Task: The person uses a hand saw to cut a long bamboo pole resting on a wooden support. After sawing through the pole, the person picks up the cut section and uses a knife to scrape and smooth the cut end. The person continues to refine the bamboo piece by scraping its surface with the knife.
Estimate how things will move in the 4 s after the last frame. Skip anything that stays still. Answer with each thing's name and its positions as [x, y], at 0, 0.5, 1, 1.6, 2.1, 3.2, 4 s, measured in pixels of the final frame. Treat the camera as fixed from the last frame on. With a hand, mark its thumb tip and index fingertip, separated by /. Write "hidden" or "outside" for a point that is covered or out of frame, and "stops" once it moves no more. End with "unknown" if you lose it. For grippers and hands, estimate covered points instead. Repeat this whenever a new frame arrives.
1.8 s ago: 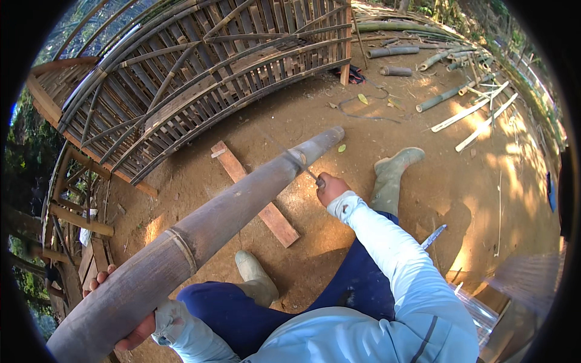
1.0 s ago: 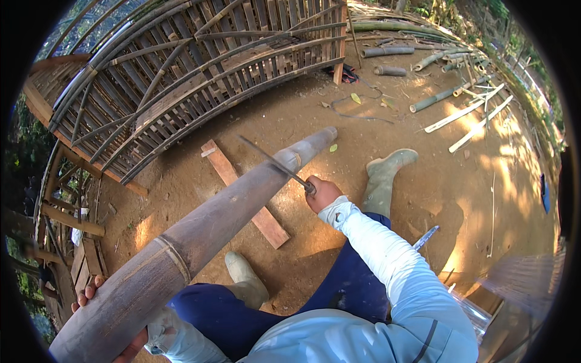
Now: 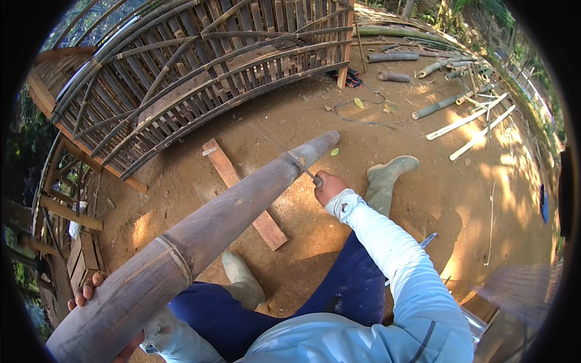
thick gray-brown bamboo pole: [212, 228] [216, 226] [218, 233] [198, 210] [199, 207] [200, 214] [200, 218]
long-bladed knife: [293, 158] [307, 150] [310, 152] [316, 160] [312, 153] stops
left hand: outside/[73, 303] outside/[74, 302] outside/[78, 316] [86, 340]/[68, 288] [79, 308]/[70, 247] [87, 321]/[71, 257] [101, 337]/[68, 271]
right hand: [319, 188]/[319, 182] [329, 183]/[329, 178] [336, 181]/[336, 177] [319, 202]/[324, 196] [324, 188]/[326, 183] [317, 188]/[322, 182] [329, 186]/[331, 181]

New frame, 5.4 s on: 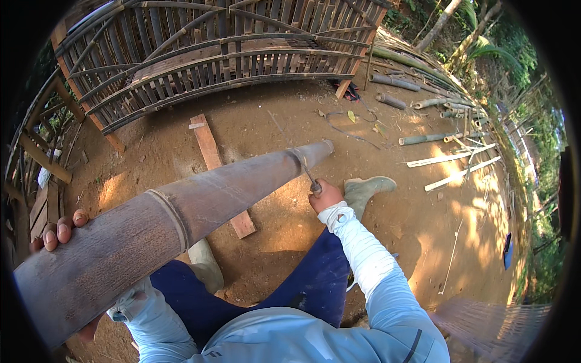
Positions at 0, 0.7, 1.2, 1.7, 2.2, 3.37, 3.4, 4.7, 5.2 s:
thick gray-brown bamboo pole: [202, 202] [191, 175] [191, 185] [181, 174] [190, 174] [195, 175] [194, 175] [199, 185] [188, 163]
long-bladed knife: [297, 156] [318, 172] [297, 184] [285, 162] [302, 164] [289, 142] [294, 143] [296, 142] [303, 152]
left hand: [102, 352]/[38, 246] [53, 285]/[41, 216] [67, 250]/[67, 191] [78, 262]/[65, 189] [81, 268]/[65, 190] [84, 290]/[60, 203] [85, 290]/[60, 203] [105, 321]/[63, 210] [62, 261]/[55, 204]
right hand: [312, 192]/[315, 185] [307, 209]/[311, 206] [286, 190]/[287, 200] [276, 167]/[278, 178] [293, 201]/[299, 199] [292, 177]/[296, 173] [296, 175]/[300, 172] [307, 178]/[311, 173] [298, 190]/[302, 187]

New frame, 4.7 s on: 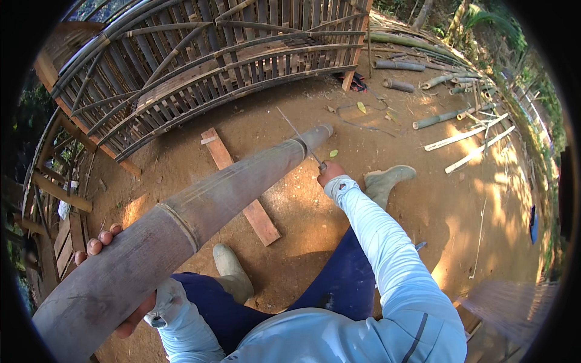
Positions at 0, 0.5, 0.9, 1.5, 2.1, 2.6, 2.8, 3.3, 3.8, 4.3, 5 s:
thick gray-brown bamboo pole: [204, 208] [192, 185] [201, 194] [199, 202] [202, 206] [203, 211] [202, 208] [196, 201] [195, 198] [196, 199] [202, 205]
long-bladed knife: [302, 141] [311, 149] [300, 142] [300, 141] [280, 148] [292, 157] [296, 147] [263, 157] [306, 145] [305, 144] [300, 147]
left hand: [134, 347]/[79, 255] [87, 299]/[72, 246] [94, 295]/[84, 230] [108, 317]/[77, 242] [118, 332]/[79, 250] [126, 344]/[84, 256] [121, 334]/[82, 247] [89, 294]/[82, 231] [87, 283]/[85, 229] [91, 284]/[88, 228] [106, 312]/[80, 238]
right hand: [319, 174]/[322, 169] [312, 188]/[316, 184] [304, 179]/[307, 174] [309, 178]/[313, 173] [308, 181]/[310, 175] [312, 182]/[314, 177] [318, 183]/[321, 176] [291, 195]/[296, 189] [309, 181]/[313, 177] stops

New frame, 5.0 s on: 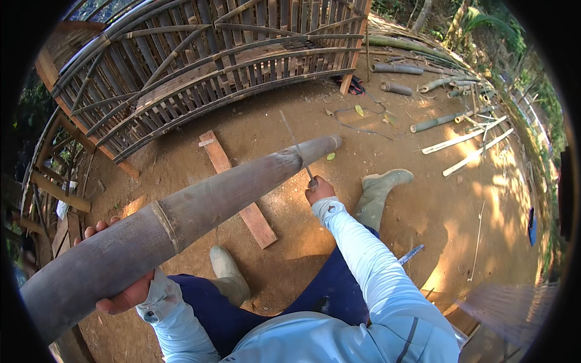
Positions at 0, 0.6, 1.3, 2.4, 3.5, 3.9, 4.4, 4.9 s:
thick gray-brown bamboo pole: [200, 208] [202, 211] [195, 193] [206, 200] [216, 200] [217, 204] [222, 204] [221, 201]
long-bladed knife: [299, 152] [299, 151] [319, 157] [275, 159] [308, 147] [282, 165] [291, 155] [347, 165]
left hand: [102, 310]/[78, 236] [111, 325]/[77, 241] [84, 298]/[75, 229] [90, 283]/[86, 226] [106, 303]/[83, 229] [111, 309]/[85, 236] [120, 329]/[83, 241] [105, 304]/[82, 224]
right hand: [307, 189]/[311, 183] [314, 187]/[317, 182] [318, 197]/[323, 192] [305, 190]/[307, 184] [322, 182]/[324, 179] [315, 194]/[315, 187] [322, 186]/[322, 180] [324, 190]/[328, 191]

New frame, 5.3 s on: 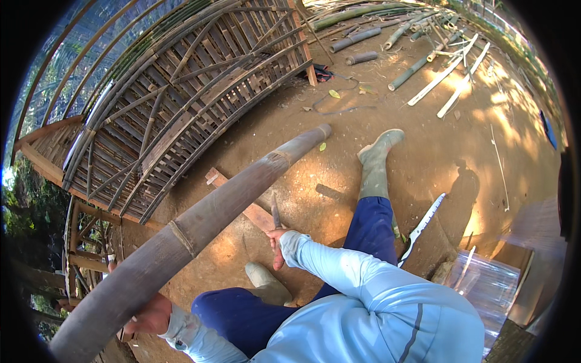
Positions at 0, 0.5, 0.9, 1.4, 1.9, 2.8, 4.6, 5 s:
thick gray-brown bamboo pole: [207, 217] [226, 271] [218, 350] outside [232, 336] [144, 305] [197, 276] [172, 237]
long-bladed knife: [276, 216] [231, 219] [236, 233] [249, 233] [257, 194] [300, 185] [276, 169] [299, 170]
left hand: [126, 332]/[104, 281] outside/[150, 358] outside unknown
right hand: [267, 231]/[273, 242] [245, 247]/[247, 254] [252, 231]/[246, 247] [258, 228]/[260, 247] [266, 194]/[271, 206] [298, 192]/[301, 200] [265, 169]/[258, 176] [287, 204]/[291, 203]

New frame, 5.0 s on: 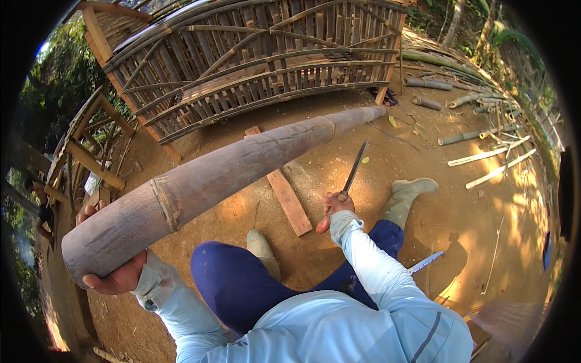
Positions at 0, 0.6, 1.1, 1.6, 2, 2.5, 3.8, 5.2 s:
thick gray-brown bamboo pole: [234, 166] [253, 172] [261, 169] [263, 175] [246, 157] [247, 160] [250, 164] [254, 160]
long-bladed knife: [355, 169] [310, 130] [357, 122] [352, 122] [322, 128] [323, 134] [328, 133] [354, 119]
left hand: [88, 280]/[84, 216] [93, 320]/[62, 237] [102, 318]/[60, 240] [88, 306]/[56, 229] [76, 284]/[63, 224] [83, 255]/[79, 209] [98, 271]/[78, 212] [95, 281]/[75, 216]
right hand: [330, 192]/[333, 193] [339, 173]/[347, 166] [359, 165]/[362, 160] [363, 162]/[366, 158] [356, 159]/[358, 154] [351, 162]/[354, 157] [352, 164]/[355, 160] [359, 159]/[362, 155]

